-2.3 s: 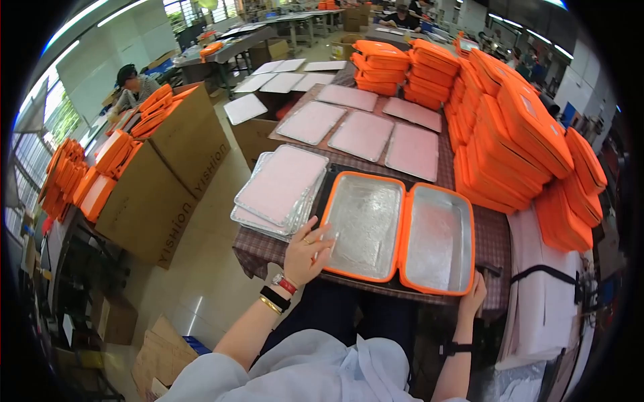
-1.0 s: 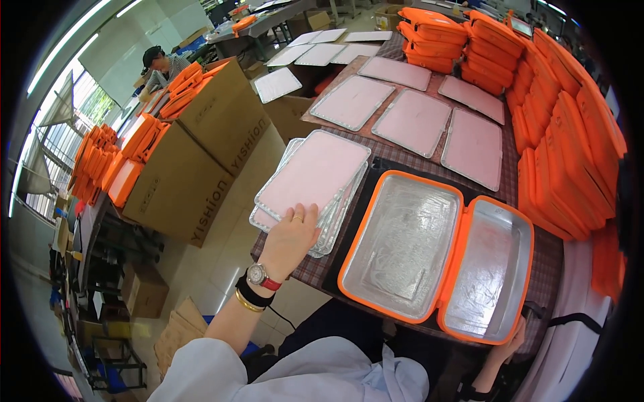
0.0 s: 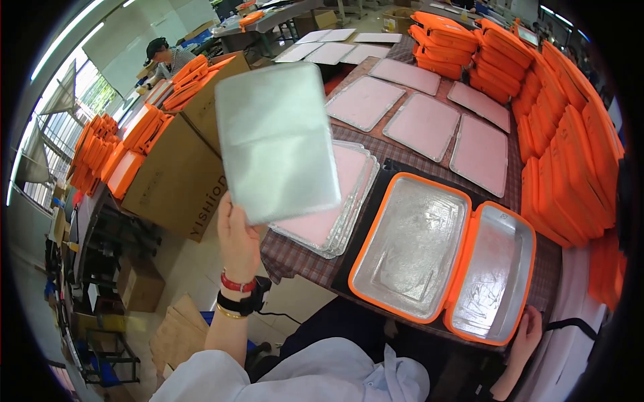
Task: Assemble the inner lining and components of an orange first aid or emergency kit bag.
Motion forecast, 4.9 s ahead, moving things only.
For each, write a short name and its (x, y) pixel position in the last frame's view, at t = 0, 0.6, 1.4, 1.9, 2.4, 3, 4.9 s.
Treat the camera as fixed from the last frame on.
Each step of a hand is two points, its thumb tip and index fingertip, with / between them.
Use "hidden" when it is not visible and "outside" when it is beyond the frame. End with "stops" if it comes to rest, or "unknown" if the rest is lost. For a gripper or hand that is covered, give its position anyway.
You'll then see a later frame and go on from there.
orange zippered case: (453, 259) (453, 259) (458, 278) (459, 281) (459, 284) (466, 286) (459, 275)
silver foil liner panel with pink backing: (278, 143) (430, 234) (418, 240) (413, 241) (413, 249) stops
left hand: (236, 206)/(238, 186) (340, 269)/(353, 250) (375, 317)/(344, 242) unknown
right hand: (528, 315)/(529, 308) (488, 177)/(498, 131) (434, 182)/(425, 156) (427, 187)/(417, 157) (428, 205)/(420, 174) (433, 214)/(425, 175) (426, 217)/(421, 181)

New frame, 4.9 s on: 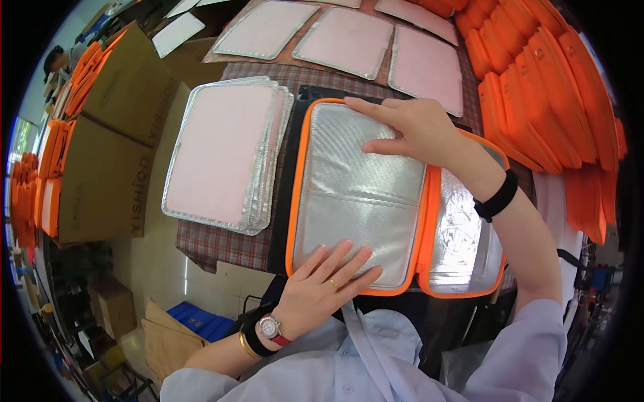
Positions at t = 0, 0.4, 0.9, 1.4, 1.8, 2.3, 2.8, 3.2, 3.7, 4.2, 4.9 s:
orange zippered case: (421, 206) (420, 211) (427, 223) (428, 233) (429, 235) (425, 240) (428, 238) (422, 243) (418, 216) (409, 250) (397, 256)
silver foil liner panel with pink backing: (360, 196) (353, 207) (359, 217) (355, 229) (354, 231) (353, 235) (355, 233) (351, 243) (378, 265) (392, 306) (385, 316)
left hand: (351, 286)/(377, 270) (353, 292)/(373, 278) (324, 200)/(282, 141) (308, 162)/(295, 131) (305, 163)/(294, 135) (334, 208)/(304, 136) (335, 192)/(311, 140) (317, 183)/(306, 155) (297, 256)/(299, 239) (346, 297)/(334, 258) (341, 272)/(337, 258)
right hand: (372, 153)/(357, 108) (404, 134)/(395, 117) (419, 158)/(400, 128) (422, 172)/(410, 141) (414, 172)/(409, 149) (402, 217)/(403, 153) (407, 196)/(409, 163) (403, 192)/(393, 162) (435, 338)/(437, 335) (444, 311)/(442, 293) (440, 318)/(441, 304)

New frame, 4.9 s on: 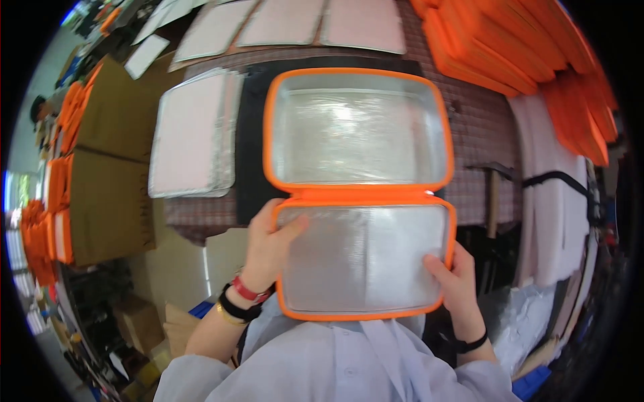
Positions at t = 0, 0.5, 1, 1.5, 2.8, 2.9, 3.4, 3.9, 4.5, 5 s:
orange zippered case: (360, 194) (354, 188) (346, 180) (341, 182) (347, 165) (345, 164) (323, 146) (334, 145) (343, 127) (357, 156)
silver foil liner panel with pink backing: (362, 259) (357, 251) (344, 242) (341, 244) (344, 229) (342, 229) (278, 183) (283, 176) (304, 165) (356, 212)
left hand: (305, 217)/(302, 206) (281, 215)/(290, 203) (298, 285)/(285, 249) (297, 284)/(285, 251) (259, 237)/(272, 229) (246, 237)/(263, 227) (213, 201)/(244, 183) (212, 186)/(244, 174) (233, 183)/(266, 166) (226, 181)/(277, 167)
right hand: (428, 257)/(428, 243) (426, 271)/(416, 261) (400, 288)/(407, 248) (393, 292)/(401, 258) (426, 251)/(411, 234) (418, 255)/(409, 233) (347, 307)/(337, 298) (434, 189)/(436, 163) (404, 256)/(404, 229) (458, 244)/(442, 214)

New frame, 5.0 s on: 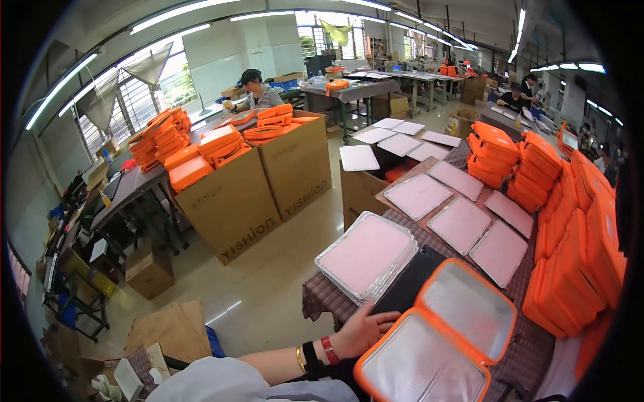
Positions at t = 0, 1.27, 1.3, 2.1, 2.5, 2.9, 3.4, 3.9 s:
orange zippered case: (448, 340) (440, 304) stops
silver foil liner panel with pink backing: (423, 370) (448, 337) stops
left hand: (373, 301)/(403, 317) (394, 321)/(389, 285) (395, 321)/(389, 285) (399, 321)/(393, 288) (398, 323)/(393, 288) stops
right hand: outside/(463, 401) (510, 391)/(509, 401) (511, 390)/(509, 401) (513, 389)/(510, 400) (513, 389)/(509, 401) (512, 390)/(509, 401) (511, 390)/(509, 401) (506, 400)/outside

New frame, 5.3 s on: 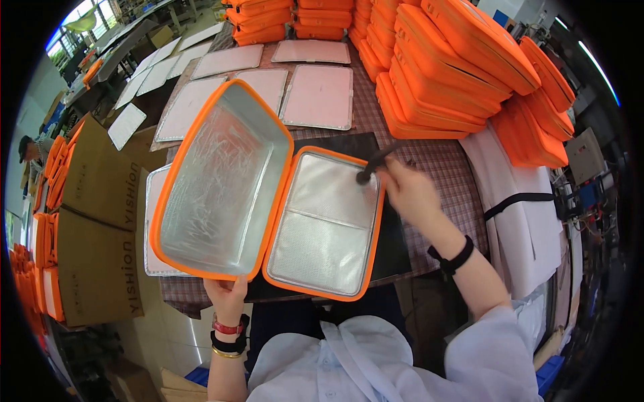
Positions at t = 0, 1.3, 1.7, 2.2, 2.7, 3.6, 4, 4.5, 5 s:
orange zippered case: (272, 206) (289, 209) (284, 210) (287, 211) (288, 209) (287, 210) (286, 204) (284, 201) (277, 203)
silver foil liner panel with pink backing: (324, 221) (335, 235) (329, 237) (334, 228) (337, 228) (336, 227) (336, 218) (334, 212) (327, 213)
hammer with wooden handle: (381, 168) (323, 195) (314, 201) (414, 204) (396, 230) (445, 246) (437, 242) (392, 260) (424, 252)
left hand: (242, 276)/(222, 256) (264, 276)/(249, 262) (260, 276)/(244, 259) (257, 278)/(243, 265) (253, 271)/(237, 257) (251, 281)/(233, 260) (257, 277)/(239, 261) (264, 273)/(250, 264) (259, 278)/(244, 268)
right hand: (382, 173)/(385, 161) (327, 205)/(335, 193) (318, 210)/(322, 190) (397, 209)/(398, 187) (395, 240)/(398, 225) (424, 245)/(429, 226) (408, 249)/(411, 234) (393, 271)/(392, 255) (407, 259)/(408, 229)

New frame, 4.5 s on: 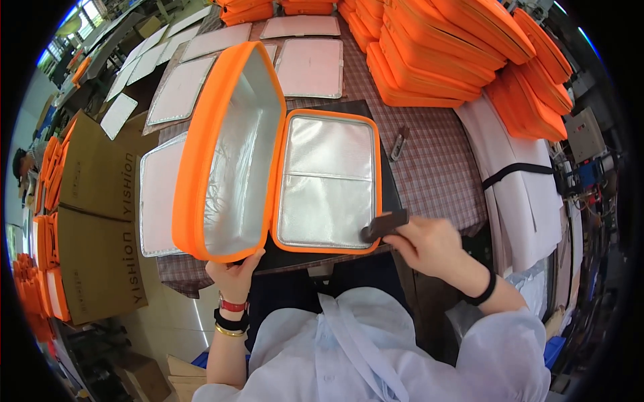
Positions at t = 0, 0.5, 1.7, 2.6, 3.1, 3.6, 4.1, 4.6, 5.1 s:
hammer with wooden handle: (388, 227) (421, 213) (322, 229) (397, 153) (429, 107) (381, 124) (390, 79) (412, 94) (442, 145)
left hand: (258, 246)/(243, 237) (254, 251)/(237, 242) (255, 242)/(229, 226) (243, 244)/(216, 226) (242, 245)/(214, 224) (248, 241)/(222, 226) (245, 247)/(218, 230) (246, 242)/(222, 228) (253, 242)/(226, 224)
right hand: (390, 240)/(389, 223) (402, 223)/(402, 191) (316, 242)/(316, 215) (395, 169)/(398, 159) (398, 119)/(399, 112) (383, 123)/(389, 116) (384, 94)/(387, 89) (397, 98)/(400, 95) (434, 152)/(438, 142)

